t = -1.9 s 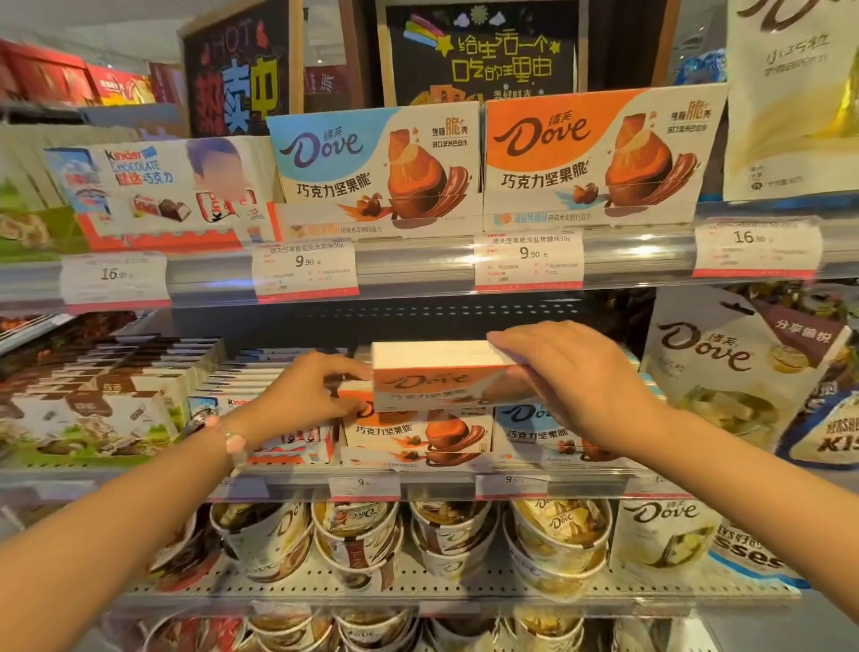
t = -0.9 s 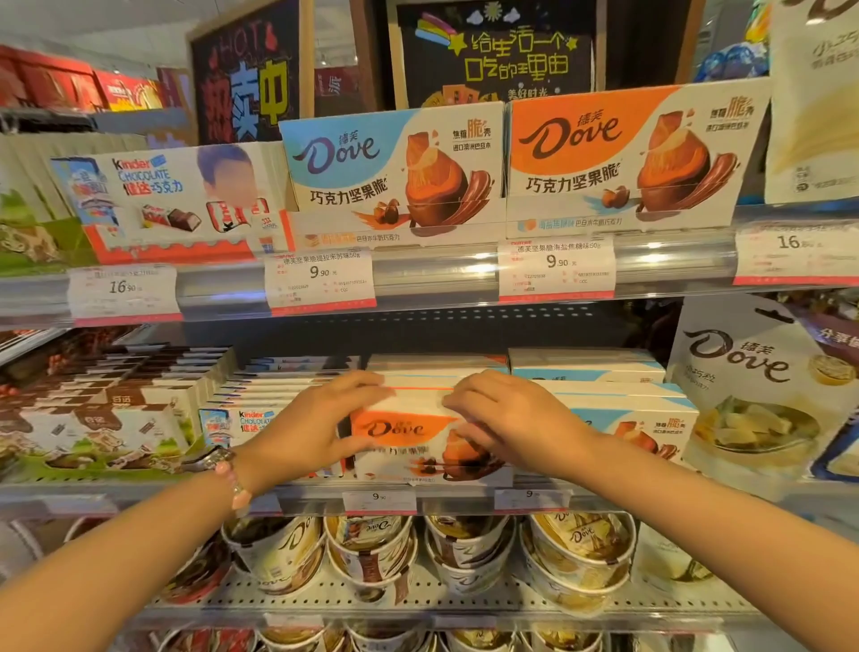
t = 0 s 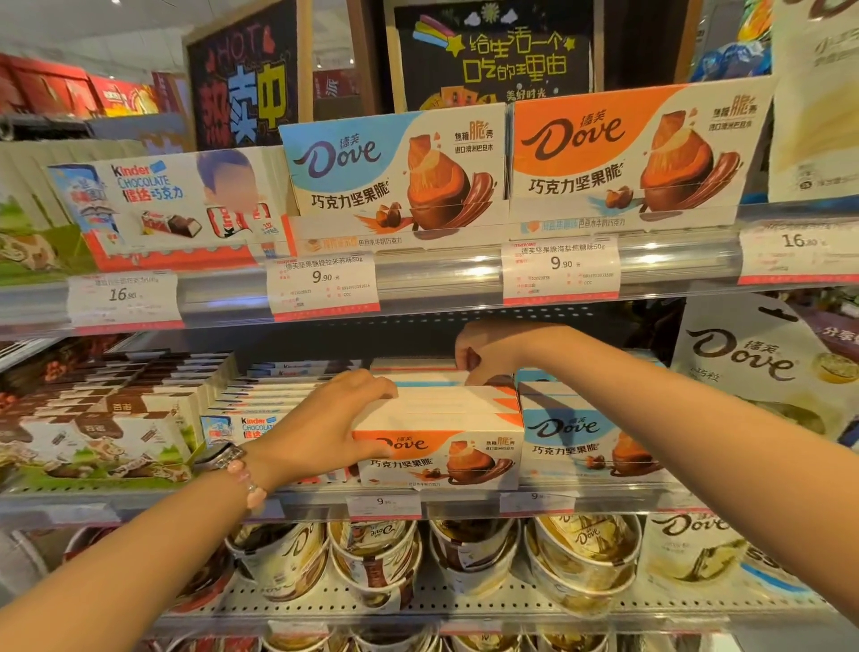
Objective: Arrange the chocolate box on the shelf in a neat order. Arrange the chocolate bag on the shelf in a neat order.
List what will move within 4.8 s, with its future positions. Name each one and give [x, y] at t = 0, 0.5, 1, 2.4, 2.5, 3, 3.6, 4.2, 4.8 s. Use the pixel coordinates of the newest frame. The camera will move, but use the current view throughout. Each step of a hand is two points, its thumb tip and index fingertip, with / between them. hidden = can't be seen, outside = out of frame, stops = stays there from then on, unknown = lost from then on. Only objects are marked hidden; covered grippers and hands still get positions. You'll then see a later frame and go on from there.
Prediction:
blue and white Dove chocolate box: [429, 378] [439, 349] [548, 346] [609, 353] [609, 352] [591, 371] [587, 383] hidden hidden
white Dove chocolate pouch: [772, 376] [772, 376] [772, 376] [772, 376] [772, 376] [772, 376] [772, 376] [772, 376] [798, 390]
left hand: [400, 448]/[404, 389] [406, 453]/[404, 399] [478, 443]/[460, 360] [555, 418]/[544, 319] [554, 419]/[547, 319] [551, 416]/[548, 344] [568, 433]/[569, 372] [622, 430]/[574, 388] [854, 368]/[721, 295]
right hand: [461, 386]/[459, 371] [477, 336]/[485, 341] [599, 330]/[572, 293] [657, 329]/[636, 307] [658, 334]/[636, 305] [638, 362]/[619, 342] [624, 378]/[610, 363] [652, 413]/[626, 372] outside

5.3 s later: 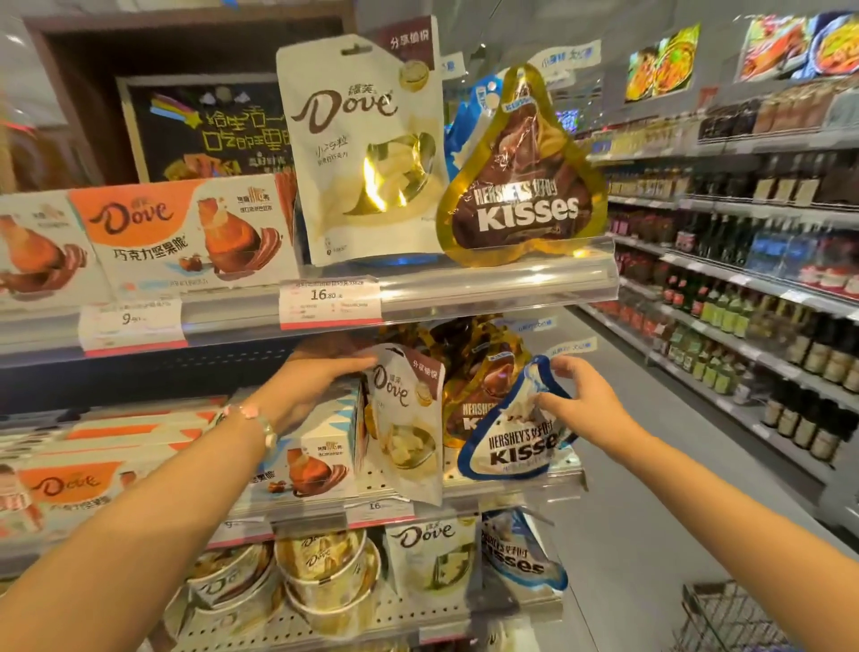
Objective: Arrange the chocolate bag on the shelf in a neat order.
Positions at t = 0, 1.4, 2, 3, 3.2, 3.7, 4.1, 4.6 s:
white Dove chocolate pouch: [407, 419] [375, 443] [347, 457] [254, 476] [235, 477] [241, 468] [270, 467] [286, 461]
blue and white Hershey's Kisses bag: [517, 430] [658, 250] [639, 237] [567, 510] [512, 507] [476, 489] [506, 496] [543, 501]
brown and gold Hershey's Kisses bag: [523, 185] [522, 185] [528, 176] [450, 444] [425, 436] [410, 417] [429, 425] [429, 425]
left hand: [377, 364]/[374, 345] [338, 335]/[341, 338] [308, 347]/[308, 350] [207, 373]/[208, 371] [184, 372]/[184, 370] [186, 360]/[186, 360] [218, 363]/[220, 361] [236, 355]/[240, 354]
right hand: [532, 392]/[543, 360] [580, 125]/[587, 144] [570, 142]/[573, 145] [495, 377]/[513, 406] [469, 390]/[474, 401] [454, 389]/[461, 406] [457, 399]/[476, 418] [497, 386]/[536, 415]

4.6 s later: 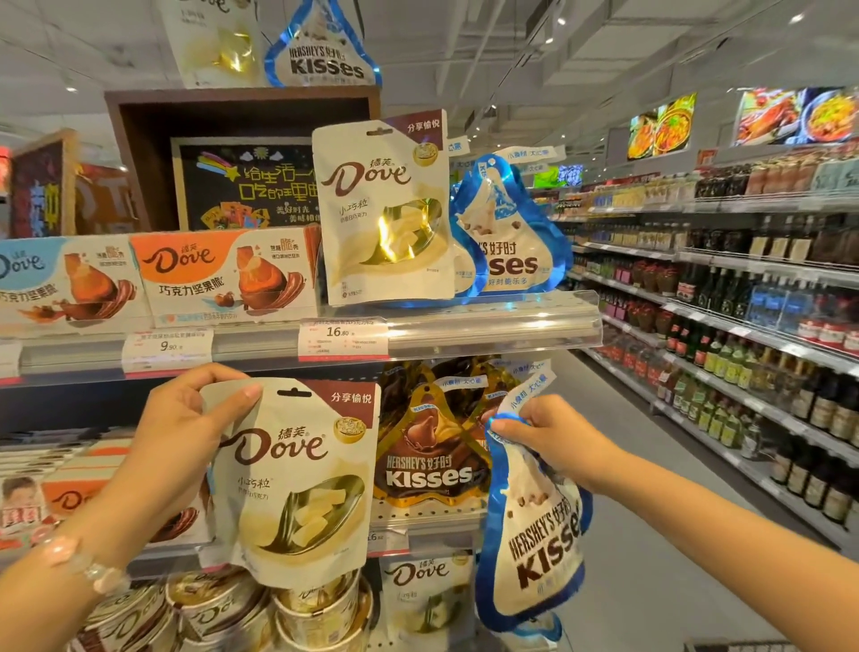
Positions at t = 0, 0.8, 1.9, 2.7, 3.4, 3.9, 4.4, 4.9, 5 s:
white Dove chocolate pouch: [295, 481] [307, 457] [314, 444] [299, 454] [302, 535] [291, 615] outside [400, 620] [403, 605]
blue and white Hershey's Kisses bag: [532, 535] [560, 209] [516, 248] stops
white Dove chocolate pouch: [385, 208] [385, 208] [385, 208] [375, 197] [365, 265] [324, 451] [372, 552] [414, 508] [418, 496]
blue and white Hershey's Kisses bag: [534, 635] [534, 635] [534, 635] [534, 635] [534, 635] [534, 635] [534, 635] [511, 591] [512, 589]
left hand: [259, 383]/[263, 381] [264, 359]/[265, 358] [267, 343]/[266, 339] [253, 350]/[248, 350] [247, 444]/[256, 432] [248, 504]/[268, 482] [318, 588]/[323, 554] [377, 542]/[365, 526] [382, 533]/[369, 520]
right hand: [492, 422]/[526, 450] [547, 108]/[554, 127] [534, 138]/[596, 87] [424, 212]/[435, 234] [447, 288]/[464, 327] [419, 467]/[442, 504] [486, 628]/[481, 605] [506, 576]/[522, 568] [510, 573]/[516, 572]

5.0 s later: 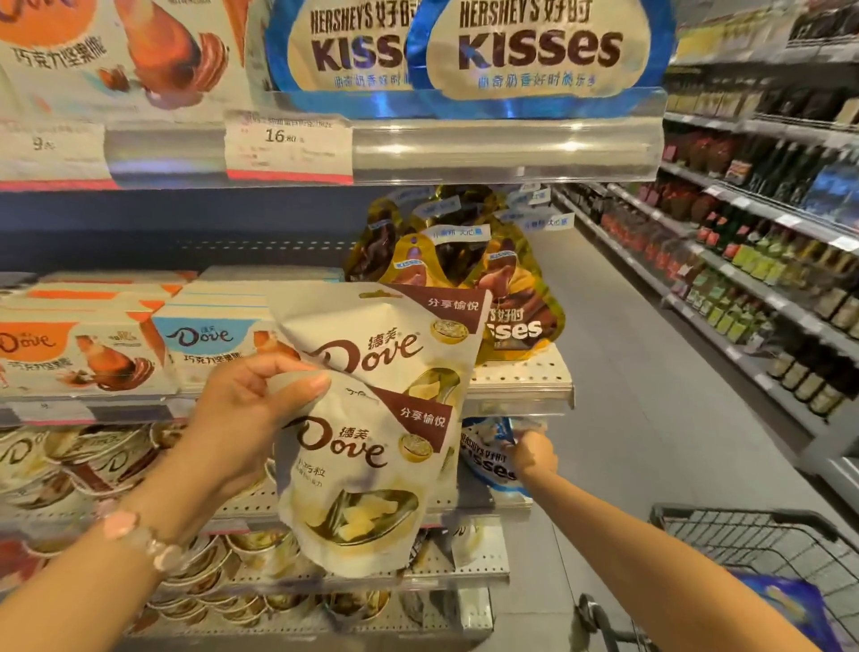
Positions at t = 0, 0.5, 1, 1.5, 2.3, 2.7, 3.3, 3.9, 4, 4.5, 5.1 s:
white Dove chocolate pouch: [360, 470] [333, 458] [260, 453] [194, 429] [145, 392] [142, 400] [172, 427] [310, 544] [324, 530] [366, 526] [386, 499]
white Dove chocolate pouch: [383, 356] [355, 342] [304, 303] [210, 258] [149, 220] [142, 224] [182, 241] [383, 400] [425, 431] [521, 477] [504, 454]
blue and white Hershey's Kisses bag: [494, 454] [502, 481] [479, 462] [383, 72] outside [328, 9] [328, 31] [328, 31] [328, 31] [328, 31] hidden
left hand: [332, 394]/[328, 381] [305, 363]/[306, 355] [239, 328]/[244, 317] [149, 291]/[160, 280] [73, 262]/[93, 251] [64, 266]/[79, 253] [106, 284]/[118, 272] [286, 431]/[288, 429] [304, 444]/[302, 445] [342, 455]/[340, 457] [364, 449]/[353, 442]
right hand: [494, 441]/[501, 440] [507, 460]/[504, 461] [491, 404]/[537, 448] outside/[470, 23] outside [336, 12]/outside [293, 138]/[325, 151] [449, 416]/[434, 417] [487, 434]/[475, 440] [562, 471]/[552, 484] [533, 445]/[524, 450]

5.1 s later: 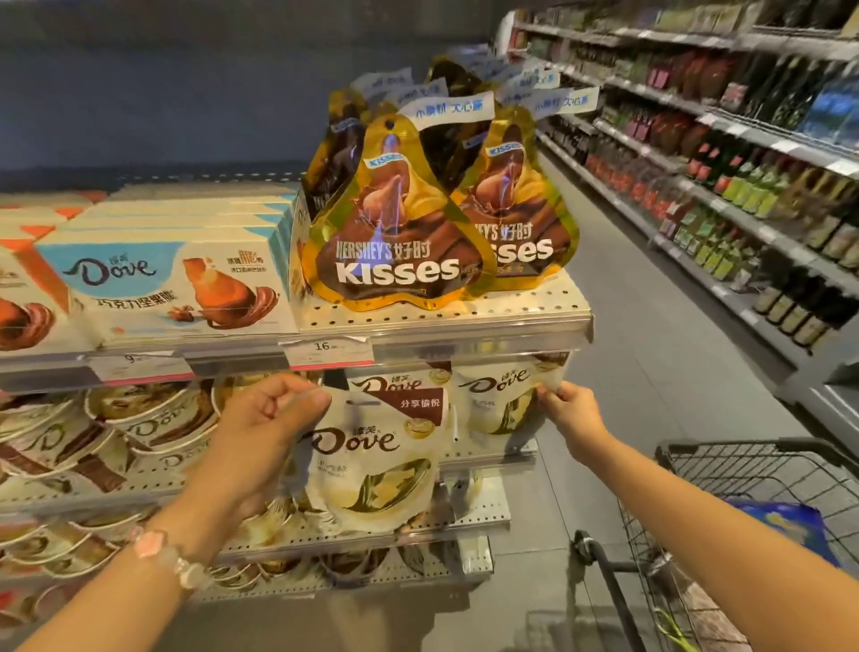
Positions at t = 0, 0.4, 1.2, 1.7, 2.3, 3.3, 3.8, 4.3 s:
white Dove chocolate pouch: [376, 460] [397, 469] [439, 537] [488, 527] [461, 528] [407, 483] [415, 501] [415, 501]
brown and gold Hershey's Kisses bag: [418, 519] [418, 519] [416, 510] [415, 506] [381, 523] [330, 589] [344, 599] [402, 527]
left hand: [343, 401]/[330, 395] [365, 424]/[363, 427] [408, 511]/[407, 516] [412, 520]/[393, 509] [372, 532]/[374, 522] [316, 597]/[325, 610] [331, 611]/[342, 613] [346, 541]/[344, 516]
right hand: [540, 389]/[529, 395] [531, 392]/[547, 379] [456, 534]/[452, 520] [504, 526]/[500, 521] [477, 527]/[472, 523] [426, 491]/[436, 468] [397, 588]/[398, 537] [429, 522]/[425, 525]

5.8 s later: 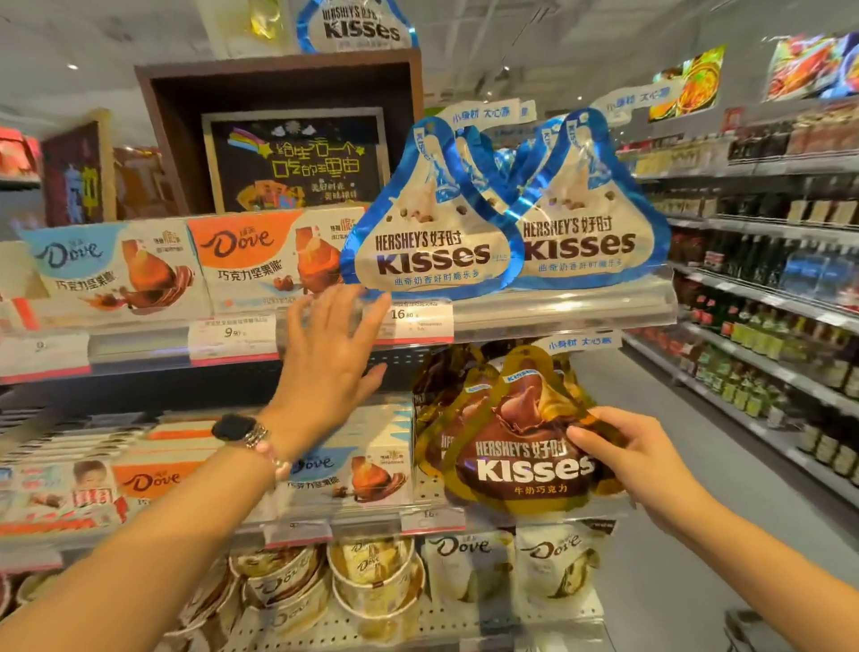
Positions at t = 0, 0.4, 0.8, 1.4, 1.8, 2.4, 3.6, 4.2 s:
brown and gold Hershey's Kisses bag: [450, 430] [450, 430] [450, 430] [450, 430] [450, 430] [477, 434] [472, 448] [472, 448]
brown and gold Hershey's Kisses bag: [526, 444] [574, 405] [563, 426] [564, 441] [561, 439] [566, 438] [569, 445] [569, 445]
left hand: [374, 368]/[375, 297] [344, 337]/[372, 280] [345, 340]/[370, 285] [348, 340]/[372, 283] [348, 338]/[375, 281] [474, 443]/[450, 394] [442, 380]/[451, 383] [450, 401]/[451, 400]
right hand: [567, 428]/[563, 435] [610, 394]/[607, 397] [592, 417]/[585, 415] [577, 444]/[577, 433] [572, 442]/[570, 420] [577, 431]/[577, 394] [601, 385]/[588, 393] [569, 399]/[562, 402]

